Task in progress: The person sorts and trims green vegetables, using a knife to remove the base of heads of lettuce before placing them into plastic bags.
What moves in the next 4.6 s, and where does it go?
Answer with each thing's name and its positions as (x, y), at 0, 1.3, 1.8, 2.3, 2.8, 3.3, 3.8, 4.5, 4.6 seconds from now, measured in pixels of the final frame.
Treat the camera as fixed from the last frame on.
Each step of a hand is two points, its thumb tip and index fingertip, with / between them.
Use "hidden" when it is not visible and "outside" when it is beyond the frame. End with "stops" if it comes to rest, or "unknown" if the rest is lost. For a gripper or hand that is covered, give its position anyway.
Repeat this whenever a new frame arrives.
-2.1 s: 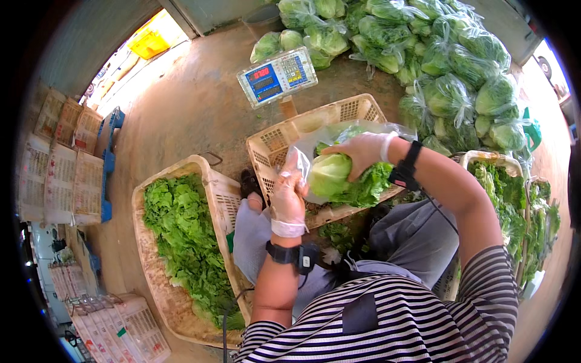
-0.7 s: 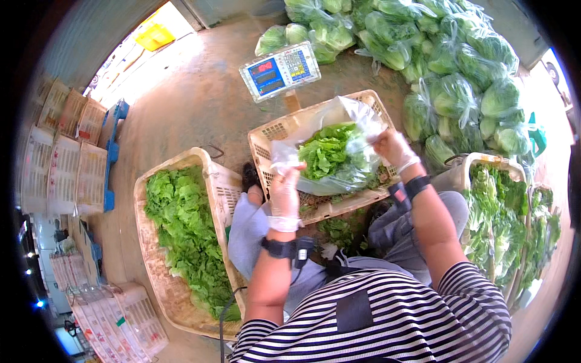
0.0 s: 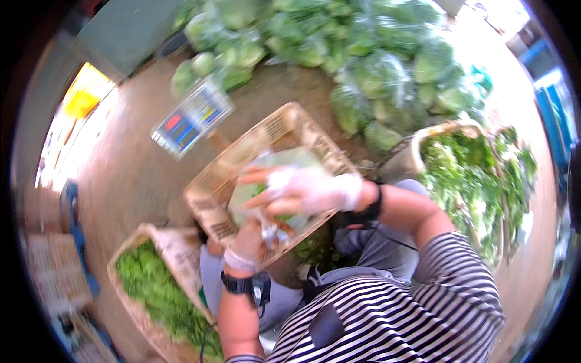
clear plastic bag filled with lettuce: (277, 189) (259, 200) (244, 213) (260, 198) (352, 133) (491, 52) (458, 23) hidden hidden
left hand: (266, 210)/(283, 210) (228, 219)/(236, 218) (281, 197)/(282, 189) (294, 232)/(286, 232) (214, 202)/(214, 195) (212, 250)/(207, 240) (262, 272)/(258, 263) (273, 350)/(279, 342) (273, 348)/(280, 340)
right hand: (271, 214)/(255, 203) (293, 142)/(283, 137) (283, 180)/(279, 174) (288, 139)/(292, 137) (420, 33)/(398, 35) (445, 35)/(443, 35) (336, 202)/(327, 196) (313, 267)/(304, 266) (307, 276)/(298, 274)

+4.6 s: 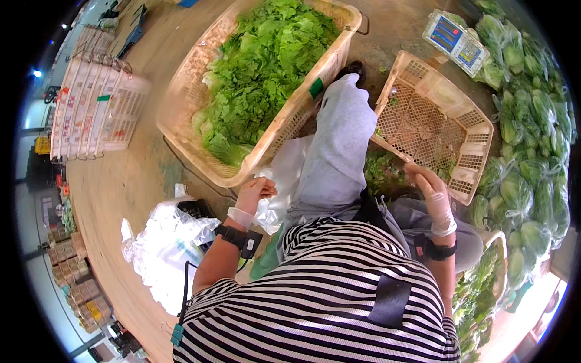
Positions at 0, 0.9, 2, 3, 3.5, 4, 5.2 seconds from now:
clear plastic bag: (281, 181) (274, 183) (306, 120) (340, 134) (379, 120) (415, 164) (416, 104)
stack of flat plastic bags: (277, 191) (275, 192) (279, 166) (285, 176) (272, 196) (288, 178) (254, 155)
left hand: (269, 177)/(278, 182) (260, 182)/(268, 179) (244, 177)/(242, 158) (318, 181)/(313, 177) (267, 206)/(263, 204) (304, 171)/(302, 162) (374, 75)/(389, 80)
right hand: (414, 177)/(407, 168) (361, 181)/(354, 166) (282, 139)/(281, 136) (379, 132)/(379, 127) (457, 123)/(438, 115) (517, 232)/(525, 217) (476, 189)/(489, 186)

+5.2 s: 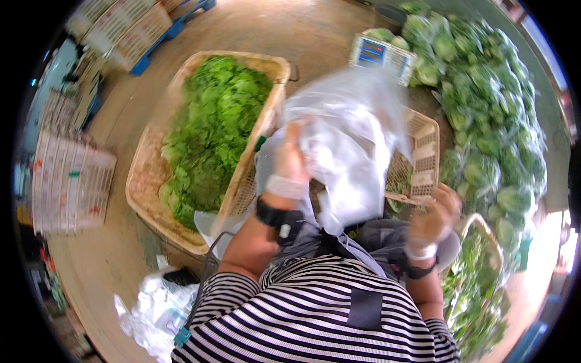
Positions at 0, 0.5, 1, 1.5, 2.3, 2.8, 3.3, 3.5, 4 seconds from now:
clear plastic bag: (350, 141) (287, 160) (306, 160) (328, 171) (321, 170) (399, 179) (379, 174) (391, 178) (387, 154)
left hand: (305, 127)/(321, 126) (256, 172)/(275, 167) (253, 170)/(230, 158) (376, 205)/(369, 201) (366, 182)/(363, 186) (331, 187)/(333, 171) (342, 122)/(347, 112) (378, 159)/(387, 143) (349, 104)/(353, 109)
right hand: (423, 197)/(434, 190) (347, 175)/(325, 186) (352, 183)/(349, 187) (377, 182)/(374, 197) (372, 185)/(367, 191) (465, 191)/(464, 186) (427, 200)/(452, 184) (422, 177)/(429, 162) (450, 160)/(449, 153)

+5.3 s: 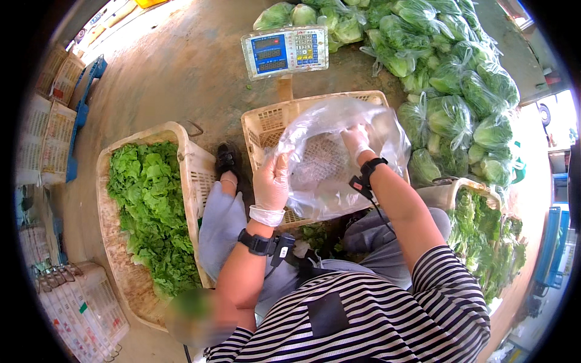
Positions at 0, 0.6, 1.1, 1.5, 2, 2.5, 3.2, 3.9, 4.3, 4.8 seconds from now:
clear plastic bag: (338, 159) (341, 151) (335, 163) (328, 160) (330, 165) (319, 159) stops
loose lettuce leaves: hidden hidden (146, 320) (146, 320) (138, 316) (296, 295) hidden hidden hidden hidden
large green lettuce head: hidden hidden (197, 311) (197, 311) (197, 311) (197, 311) hidden hidden hidden (329, 231)
left hand: (287, 158)/(288, 155) (272, 141)/(286, 142) (238, 234)/(223, 206) (164, 261)/(156, 266) (166, 276)/(162, 273) (282, 334)/(273, 317) (158, 218)/(166, 219) (146, 190)/(129, 173) (195, 268)/(157, 247) (395, 304)/(418, 266)
right hand: (338, 125)/(349, 114) (343, 192)/(342, 187) (370, 220)/(363, 208) (359, 215)/(353, 203) (347, 220)/(343, 206) (308, 274)/(289, 262) (470, 292)/(486, 292) (474, 247)/(480, 245) (453, 232)/(457, 226) (386, 313)/(429, 264)

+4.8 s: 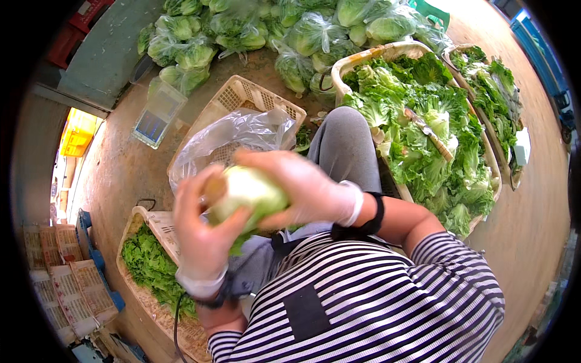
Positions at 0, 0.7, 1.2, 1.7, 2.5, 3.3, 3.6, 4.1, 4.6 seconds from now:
clear plastic bag: (231, 145) (231, 145) (231, 145) (231, 145) (231, 145) (231, 145) (231, 145) (231, 145) (223, 157)
large green lettuce head: (247, 200) (342, 184) (366, 184) (378, 196) (378, 190) (395, 166) (377, 169) (290, 156) (233, 176)
knife with a yellowish handle: (428, 134) (424, 126) (431, 144) (414, 175) (438, 159) (451, 123) (413, 89) (463, 95) (256, 118)
left hand: (245, 215)/(218, 170) (350, 183)/(355, 144) (382, 169)/(391, 151) (413, 188)/(415, 165) (399, 175)/(399, 161) (414, 161)/(405, 126) (383, 138)/(385, 132) (247, 139)/(277, 117) (202, 186)/(212, 172)
right hand: (272, 232)/(243, 160) (427, 136)/(436, 130) (437, 166)/(430, 162) (430, 194)/(435, 175) (423, 184)/(427, 176) (436, 144)/(429, 141) (411, 124)/(411, 123) (437, 112)/(437, 105) (272, 132)/(273, 125)

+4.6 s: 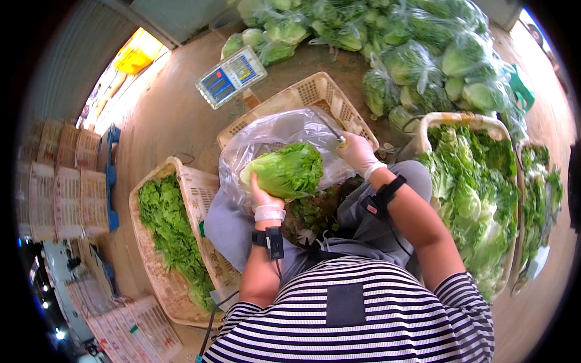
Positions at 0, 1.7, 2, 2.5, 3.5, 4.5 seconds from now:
large green lettuce head: (284, 172) (288, 153) stops
knife with a yellowish handle: (331, 130) hidden hidden hidden (400, 209) (481, 237)
slender green lettuce head: hidden (236, 289) (233, 284) (232, 280) (317, 225) (449, 251)
left hand: (252, 171)/(266, 161) (236, 287)/(230, 277) (242, 297)/(239, 282) (243, 291)/(240, 280) (321, 228)/(320, 175) (451, 255)/(454, 216)
right hand: (341, 151)/(344, 144) (426, 126)/(422, 120) (407, 132)/(404, 124) (409, 133)/(406, 124) (398, 223)/(399, 207) (464, 257)/(469, 252)

